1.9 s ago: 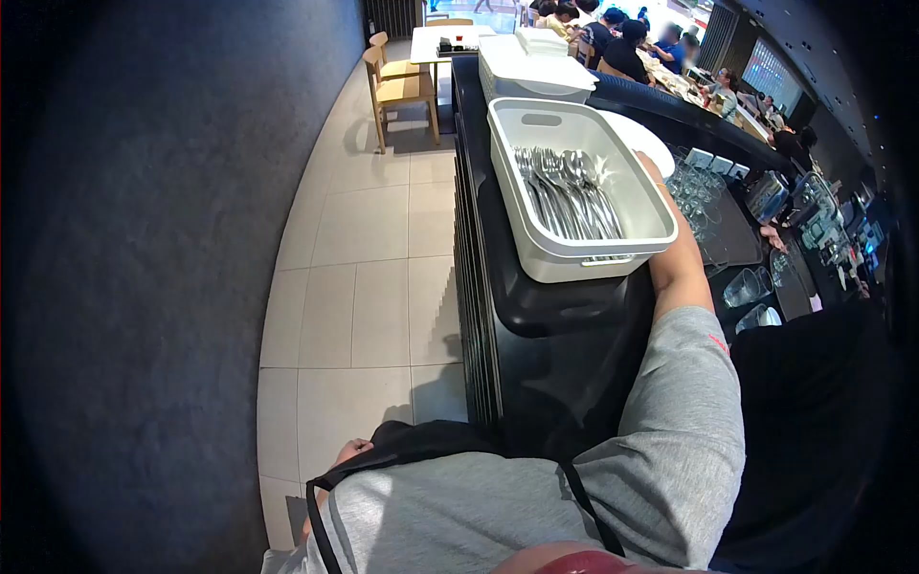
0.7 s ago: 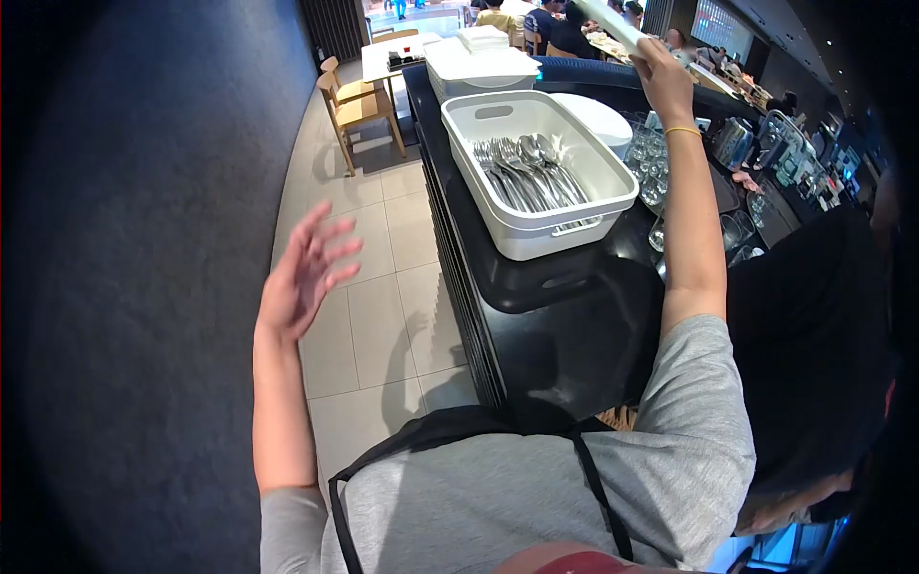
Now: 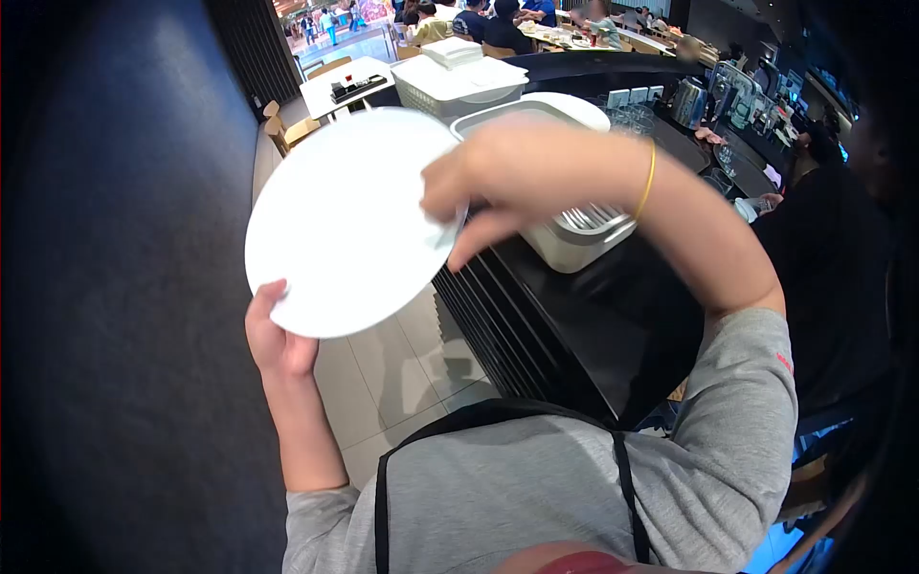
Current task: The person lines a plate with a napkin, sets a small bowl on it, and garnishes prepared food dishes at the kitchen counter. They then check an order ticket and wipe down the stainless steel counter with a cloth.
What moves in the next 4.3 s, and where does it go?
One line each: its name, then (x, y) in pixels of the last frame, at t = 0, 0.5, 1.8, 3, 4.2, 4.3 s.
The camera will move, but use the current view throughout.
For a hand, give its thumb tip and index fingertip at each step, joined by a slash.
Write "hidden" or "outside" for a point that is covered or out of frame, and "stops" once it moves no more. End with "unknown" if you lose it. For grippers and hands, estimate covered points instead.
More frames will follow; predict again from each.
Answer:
large round white plate: (356, 221) (324, 336) (371, 298) (714, 571) (826, 503) (832, 498)
white paper napkin: hidden (477, 70) (373, 122) (734, 563) (837, 497) (840, 492)
left hand: (280, 281)/(293, 249) (282, 380)/(290, 356) (300, 325)/(324, 303) (710, 544)/(714, 541) (830, 482)/(827, 485) (837, 478)/(833, 480)
right hand: (459, 209)/(463, 188) (489, 84)/(499, 77) (438, 154)/(433, 135) outside (822, 513)/(828, 511) (827, 506)/(832, 504)

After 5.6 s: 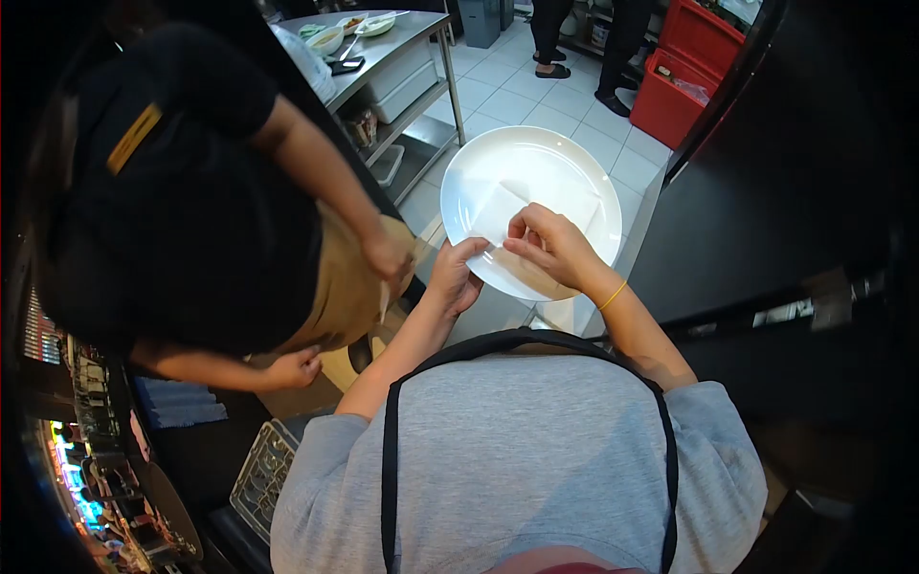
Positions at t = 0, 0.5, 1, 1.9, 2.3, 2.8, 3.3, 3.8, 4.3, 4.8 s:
large round white plate: (530, 211) (515, 106) (526, 39) outside outside outside outside (327, 9) (316, 25) (308, 31)
white paper napkin: (528, 210) (523, 112) (524, 47) (516, 3) outside outside outside (325, 22) (318, 38) (311, 44)
green cleaning cloth: hidden (307, 30) (307, 30) (307, 30) (307, 30) (307, 30) (307, 30) (307, 30) (298, 29) (263, 42)
left hand: (485, 243)/(486, 216) (485, 121)/(483, 114) (500, 49)/(502, 47) outside/(498, 1) outside outside outside (339, 1)/(335, 11) (328, 18)/(327, 27) (321, 24)/(321, 33)
right hand: (510, 249)/(517, 238) (518, 133)/(518, 120) (512, 53)/(519, 47) outside outside outside (456, 19)/(457, 22) (345, 7)/(342, 8) (304, 28)/(301, 31) (270, 40)/(264, 44)

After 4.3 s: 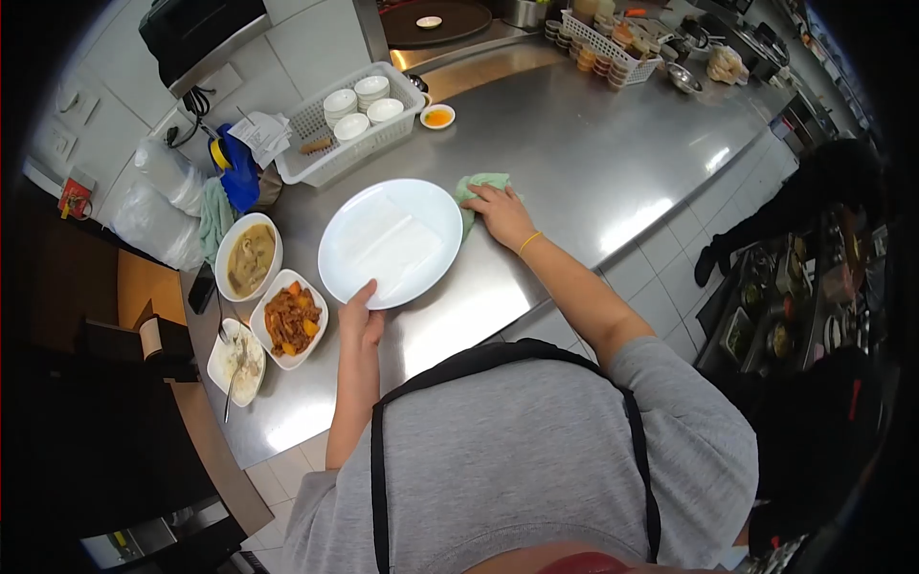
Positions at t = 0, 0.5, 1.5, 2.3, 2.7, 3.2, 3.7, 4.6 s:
large round white plate: (391, 244) (400, 223) (405, 207) (409, 195) (418, 192) (418, 192) (405, 201) (422, 208)
white paper napkin: (388, 247) (395, 224) (401, 210) (415, 201) stops
green cleaning cloth: (480, 192) (579, 115) (602, 131) (602, 131) (608, 138) (564, 221) (515, 268) (509, 266)
small white sauce bowl: (385, 109) (385, 109) (368, 103) (412, 171) (419, 174) (419, 174) (419, 174) (408, 172)
left hand: (373, 281)/(362, 273) (391, 259)/(376, 257) (402, 237)/(387, 239) (404, 233)/(390, 233) (383, 261)/(374, 259) (510, 228)/(506, 218) (361, 215)/(329, 208) (376, 194)/(356, 194)
right hand: (481, 212)/(467, 202) (594, 134)/(594, 122) (362, 120)/(359, 116) (437, 182)/(425, 174) (636, 163)/(638, 151) (565, 254)/(565, 247) (522, 240)/(516, 228) (424, 165)/(420, 155)

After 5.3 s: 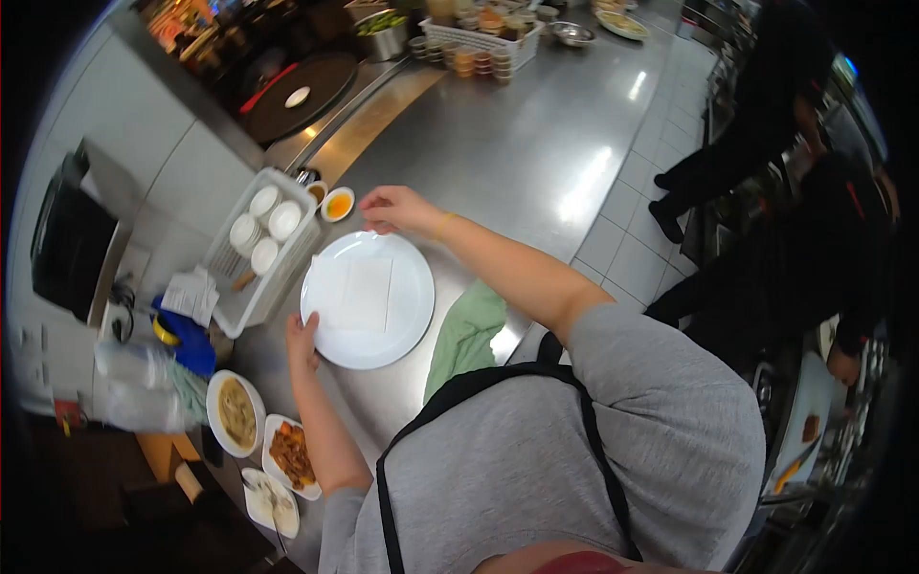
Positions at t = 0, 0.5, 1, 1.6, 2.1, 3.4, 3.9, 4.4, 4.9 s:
large round white plate: (368, 298) (449, 203) (556, 134) (615, 112) (631, 86) (624, 63) stops
white paper napkin: (355, 291) (446, 185) (541, 105) (612, 72) (622, 57) (615, 43) (630, 42) stops
left hand: (315, 312)/(306, 311) (404, 197)/(390, 195) (522, 116)/(513, 108) (593, 74)/(591, 69) (611, 57)/(607, 52) (602, 43)/(595, 34) (614, 46)/(613, 42) (635, 49)/(626, 43) (639, 56)/(630, 48)
right hand: (369, 213)/(365, 206) (674, 249)/(672, 251) (666, 230)/(663, 234) (632, 64)/(627, 56) (628, 56)/(625, 50) (610, 41)/(608, 38) (648, 57)/(645, 52) (647, 27)/(647, 27) (619, 11)/(617, 8)

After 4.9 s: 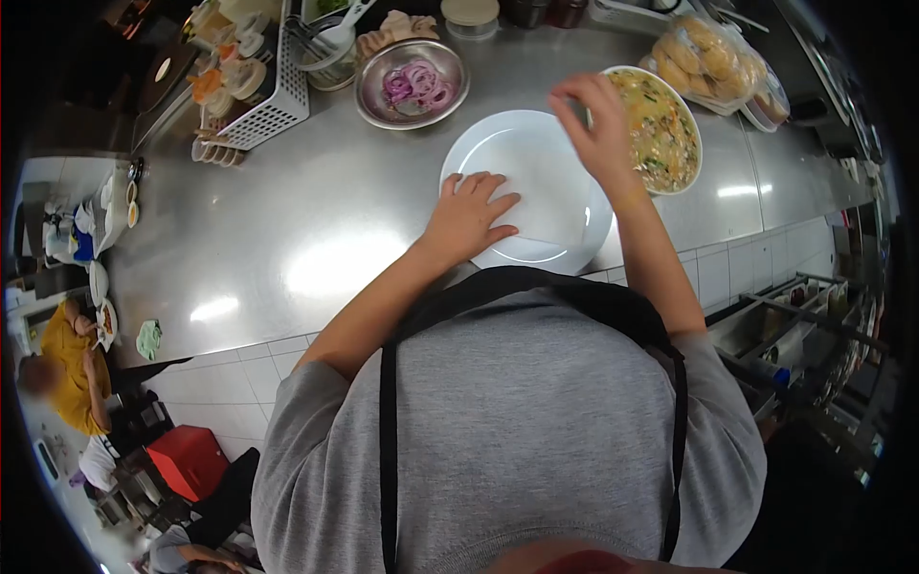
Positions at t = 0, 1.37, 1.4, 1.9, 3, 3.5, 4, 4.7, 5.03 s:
peach cloth: (398, 29) (381, 193) (384, 194) (397, 193) (405, 194) (391, 204) stops
large white bowl of vegetable soup: (650, 131) (650, 131) (650, 131) (650, 131) (650, 131) (650, 131) (648, 132) (638, 148) (566, 177)
left hand: (510, 229)/(514, 197) (483, 253)/(484, 217) (483, 253)/(484, 218) (467, 263)/(473, 239) (471, 267)/(472, 237) (546, 158)/(549, 135) (611, 56)/(601, 90) (571, 62)/(574, 100) (469, 110)/(491, 139)
right hand: (556, 101)/(561, 91) (448, 194)/(433, 187) (454, 199)/(440, 191) (478, 236)/(461, 220) (484, 232)/(472, 221) (694, 183)/(696, 176) (726, 171)/(697, 149) (735, 188)/(697, 158) (677, 198)/(639, 172)

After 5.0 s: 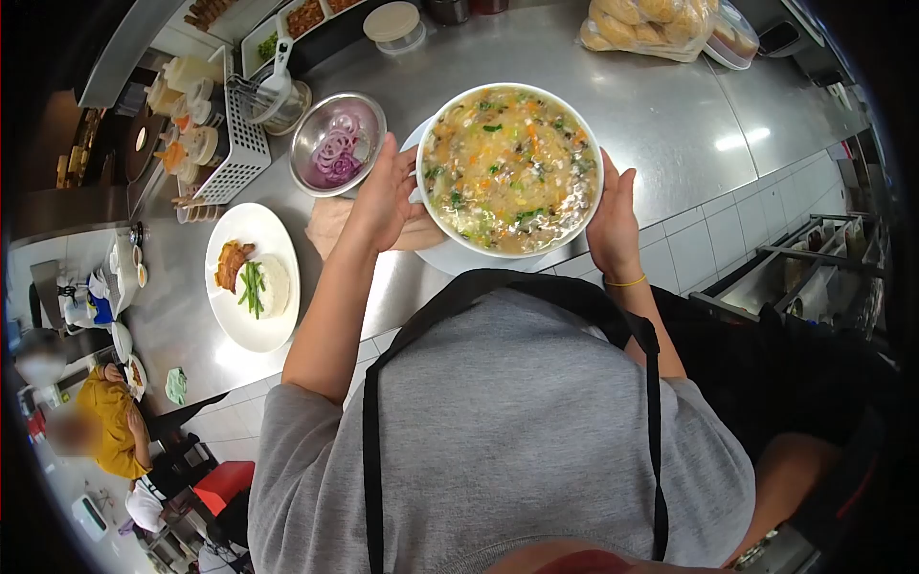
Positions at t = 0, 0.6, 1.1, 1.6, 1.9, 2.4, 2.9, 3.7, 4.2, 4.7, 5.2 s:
peach cloth: (366, 228) (366, 228) (326, 234) (336, 210) (298, 167) (281, 174) stops
large white bowl of vegetable soup: (510, 171) (484, 184) (467, 187) stops
squeeze bottle of dark sauce: (202, 146) (202, 146) (202, 146) (202, 146) (202, 146) (202, 146) (202, 146) (202, 146) (206, 146) (169, 146) (192, 293)
left hand: (387, 133)/(429, 150) (398, 190)/(390, 169) (309, 256)/(303, 233) (318, 229)/(318, 216) (294, 180)/(295, 164) (350, 216)/(336, 194) (310, 314)/(328, 305) (285, 339)/(293, 324) (249, 359)/(262, 343) (224, 353)/(232, 343) (227, 351)/(233, 343)
right hand: (633, 167)/(591, 147) (603, 160)/(573, 147) (585, 139)/(575, 121) (586, 169)/(581, 149) (575, 200)/(577, 178) (597, 202)/(603, 187) (566, 174)/(561, 160) (559, 96)/(557, 74) (209, 174)/(213, 125) (168, 177)/(170, 131) (192, 307)/(172, 249)

